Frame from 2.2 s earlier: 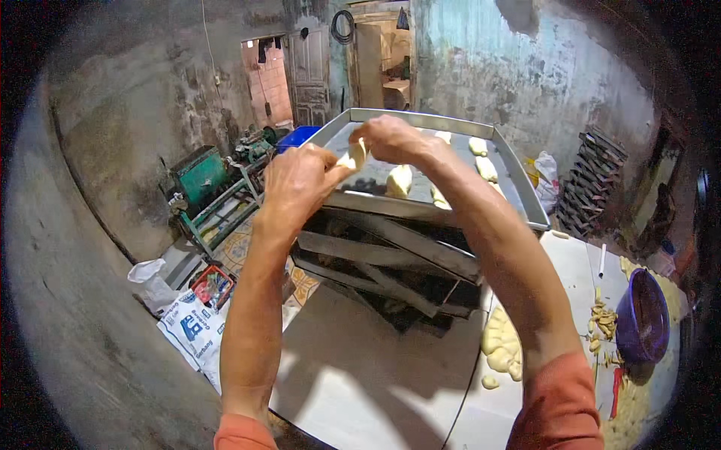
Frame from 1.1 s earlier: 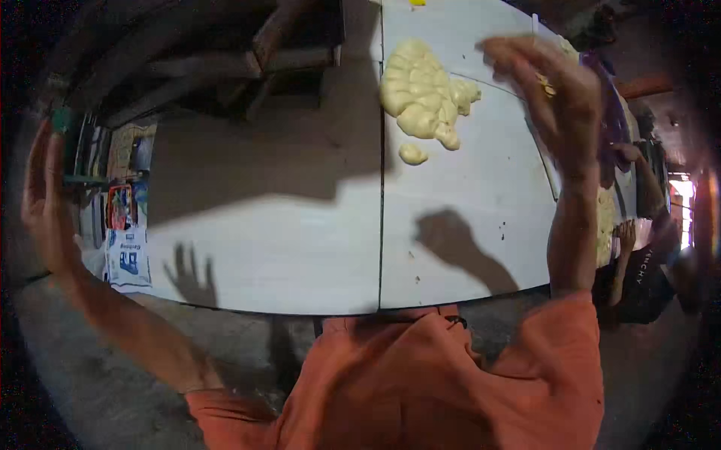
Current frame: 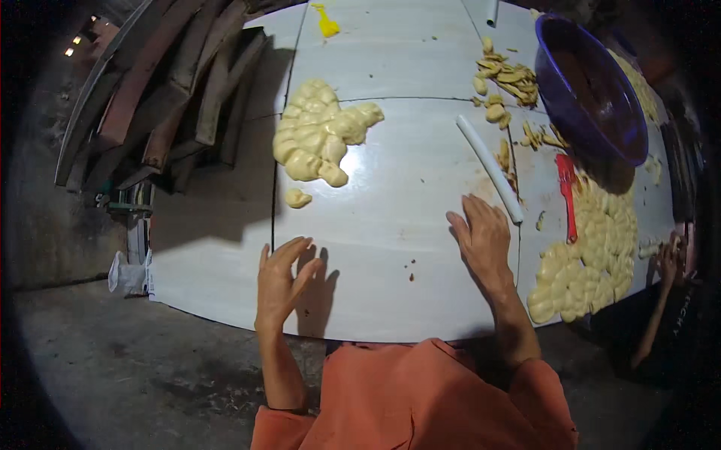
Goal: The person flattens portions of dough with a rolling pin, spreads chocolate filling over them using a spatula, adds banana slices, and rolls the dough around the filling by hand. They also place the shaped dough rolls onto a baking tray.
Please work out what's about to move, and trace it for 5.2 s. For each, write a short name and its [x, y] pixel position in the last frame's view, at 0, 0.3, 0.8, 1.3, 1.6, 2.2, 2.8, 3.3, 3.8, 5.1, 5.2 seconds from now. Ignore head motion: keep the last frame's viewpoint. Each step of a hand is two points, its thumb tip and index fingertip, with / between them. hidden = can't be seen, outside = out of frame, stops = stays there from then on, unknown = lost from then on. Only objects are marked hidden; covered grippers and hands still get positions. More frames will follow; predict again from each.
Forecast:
dough portion: [367, 115] [367, 115] [380, 114] [431, 143] [423, 247] [372, 274] [366, 273] [378, 275] [373, 273] stops
white rolling pin: [492, 168] [492, 168] [492, 168] [492, 168] [492, 168] [492, 168] [492, 168] [492, 168] [448, 188] [381, 293] [385, 304]
left hand: [317, 259]/[305, 238] [326, 230]/[317, 210] [366, 129]/[352, 99] [376, 125]/[372, 105] [373, 159]/[360, 120] [362, 297]/[364, 278] [372, 304]/[371, 276] [381, 316]/[371, 280] [378, 320]/[361, 285] [372, 301]/[349, 267] [379, 317]/[357, 283]
right hand: [450, 215]/[464, 195] [380, 124]/[389, 105] [380, 114]/[379, 107] [426, 150]/[427, 141] [417, 253]/[419, 242] [381, 286]/[382, 256] [362, 303]/[372, 260] [408, 272]/[415, 236] [462, 216]/[469, 194] [398, 305]/[395, 273] [404, 316]/[399, 289]

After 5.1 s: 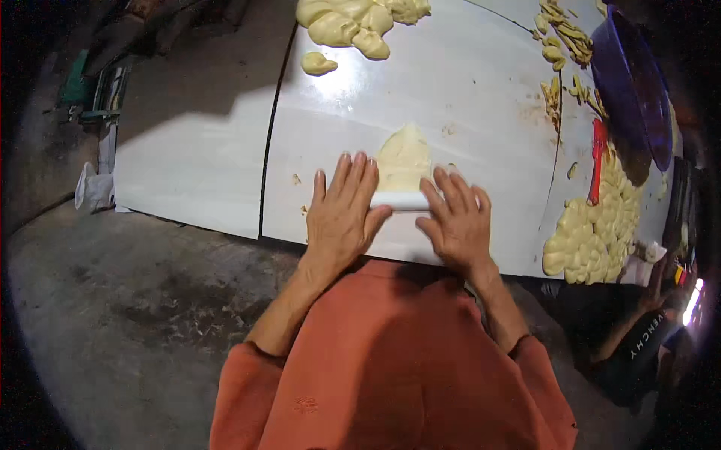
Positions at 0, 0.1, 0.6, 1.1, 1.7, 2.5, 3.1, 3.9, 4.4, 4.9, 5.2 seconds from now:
dough portion: hidden hidden [413, 8] [413, 8] [408, 8] [428, 17] [507, 50] [498, 143] [490, 180] stops
white rolling pin: [401, 200] [403, 215] [402, 149] [454, 102] [529, 78] [529, 78] [529, 78] [529, 78] [529, 78] [547, 100] [493, 185]
left hand: [389, 209]/[370, 160] [392, 230]/[377, 182] [376, 126]/[355, 88] [359, 61]/[341, 31] [392, 20]/[385, 5] [406, 28]/outside [411, 26]/[419, 3] [470, 215]/[483, 178] [479, 233]/[478, 187] [467, 224]/[472, 179] [460, 197]/[456, 155]
right hand: [417, 220]/[424, 180] [418, 234]/[424, 200] [421, 122]/[437, 88] [460, 114]/[470, 94] [414, 14]/[416, 11] [422, 31]/[425, 16] [490, 68]/[477, 55] [481, 213]/[488, 164] [522, 127]/[541, 105] [558, 129]/[562, 113] [511, 188]/[512, 156]

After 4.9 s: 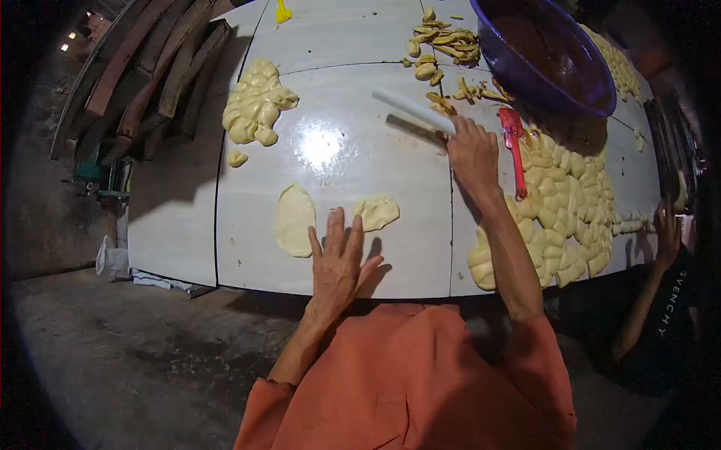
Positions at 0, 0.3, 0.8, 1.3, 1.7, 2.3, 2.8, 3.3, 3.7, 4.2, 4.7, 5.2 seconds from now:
white rolling pin: [428, 116] [381, 215] [371, 165] [379, 208] [391, 249] [361, 173] [429, 129] [440, 127] stops
red spatula: [515, 147] [515, 147] [515, 147] [515, 147] [515, 147] [515, 147] [515, 147] [518, 141] [502, 141] [568, 75] [525, 86] [532, 88]
left hand: [379, 257]/[358, 216] [366, 235]/[345, 199] [342, 134]/[325, 110] [361, 185]/[346, 154] [382, 261]/[365, 224] [333, 131]/[318, 108] [357, 191]/[351, 160] [379, 198]/[362, 157] [440, 225]/[436, 181] [423, 287]/[428, 258] [428, 288]/[429, 255] [434, 286]/[432, 254]
right hand: [454, 138]/[453, 120] [407, 212]/[395, 183] [371, 118]/[381, 90] [394, 211]/[387, 174] [414, 259]/[405, 233] [373, 154]/[369, 121] [460, 138]/[465, 125] [522, 171]/[526, 162] [506, 167]/[506, 164] [579, 91]/[575, 84] [537, 88]/[534, 83] [558, 84]/[556, 93]

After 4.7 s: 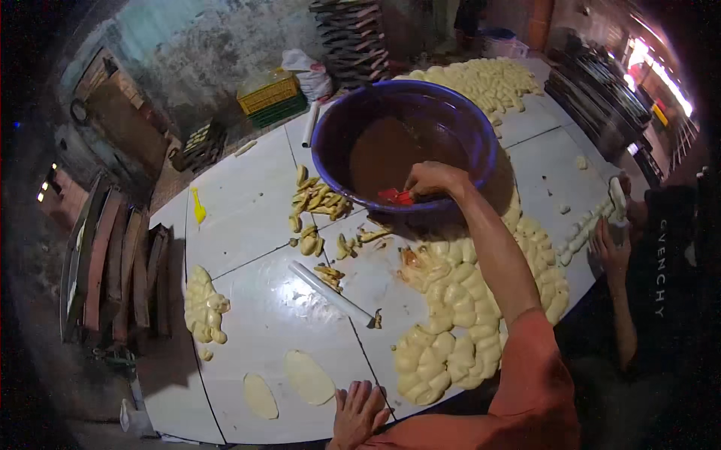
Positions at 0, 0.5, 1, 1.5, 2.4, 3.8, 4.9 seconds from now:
red spatula: [401, 197] [409, 195] [412, 186] [361, 298] [317, 367] [413, 170] [348, 244]
left hand: [388, 411]/[377, 387] [392, 409]/[378, 386] [372, 410]/[355, 389] [346, 410]/[318, 390] [347, 410]/[322, 392] [338, 421]/[330, 408] [342, 418]/[326, 404]
right hand: [413, 191]/[411, 185] [430, 172]/[436, 179] [419, 179]/[426, 186] [373, 294]/[374, 285] [341, 368]/[341, 360] [423, 167]/[427, 158] [355, 240]/[359, 236]

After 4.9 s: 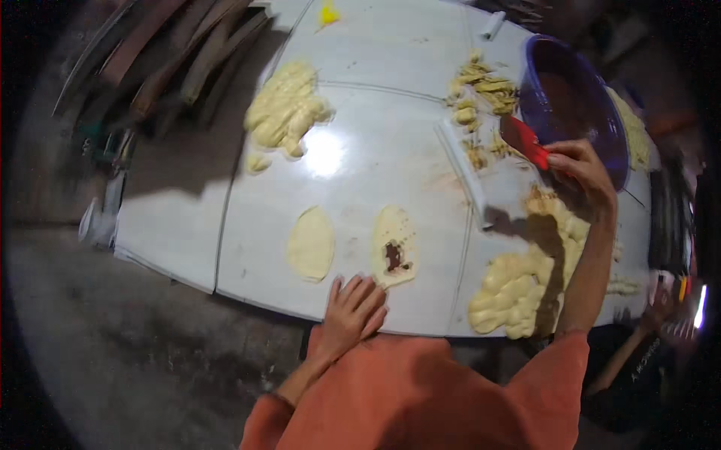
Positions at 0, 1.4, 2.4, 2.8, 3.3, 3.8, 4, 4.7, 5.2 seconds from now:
red spatula: [534, 152] [430, 213] [544, 188] hidden hidden hidden hidden [523, 206] [523, 206]
banana slice: hidden hidden hidden hidden hidden [498, 124] [501, 124] [391, 263] [397, 261]
left hand: [381, 309]/[378, 287] [323, 293]/[310, 260] [309, 293]/[308, 280] [306, 299]/[299, 278] [306, 300]/[299, 278] [305, 299]/[300, 276] [305, 301]/[300, 278] [317, 289]/[313, 271] [378, 285]/[381, 275]
right hand: [546, 155]/[538, 152] [451, 226]/[449, 229] [551, 205]/[556, 199] [499, 133]/[503, 123] [482, 118]/[485, 110] [495, 128]/[496, 127] [499, 128]/[504, 126] [406, 268]/[401, 254] [408, 280]/[408, 269]

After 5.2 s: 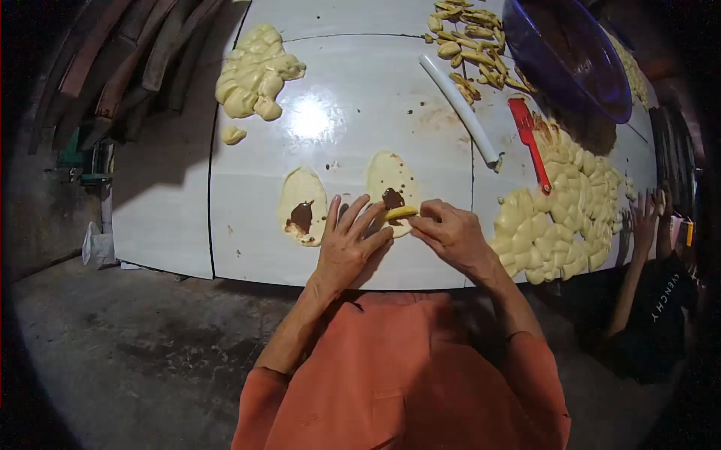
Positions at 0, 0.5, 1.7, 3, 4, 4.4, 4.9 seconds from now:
dough portion: [391, 193] [392, 194] [390, 183] [385, 157] [407, 198] stops
banana slice: hidden hidden hidden hidden [485, 79] [439, 123] [310, 223]
left hand: [384, 241]/[386, 229] [361, 213]/[365, 197] [380, 205]/[378, 192] [368, 167]/[369, 149] [346, 221]/[344, 196] [286, 241]/[279, 228] [298, 249]/[296, 239]
right hand: [417, 230]/[414, 219] [422, 200]/[416, 188] [412, 198]/[412, 184] [408, 164]/[405, 141] [491, 88]/[495, 80] [449, 134]/[448, 126] [323, 234]/[319, 221]

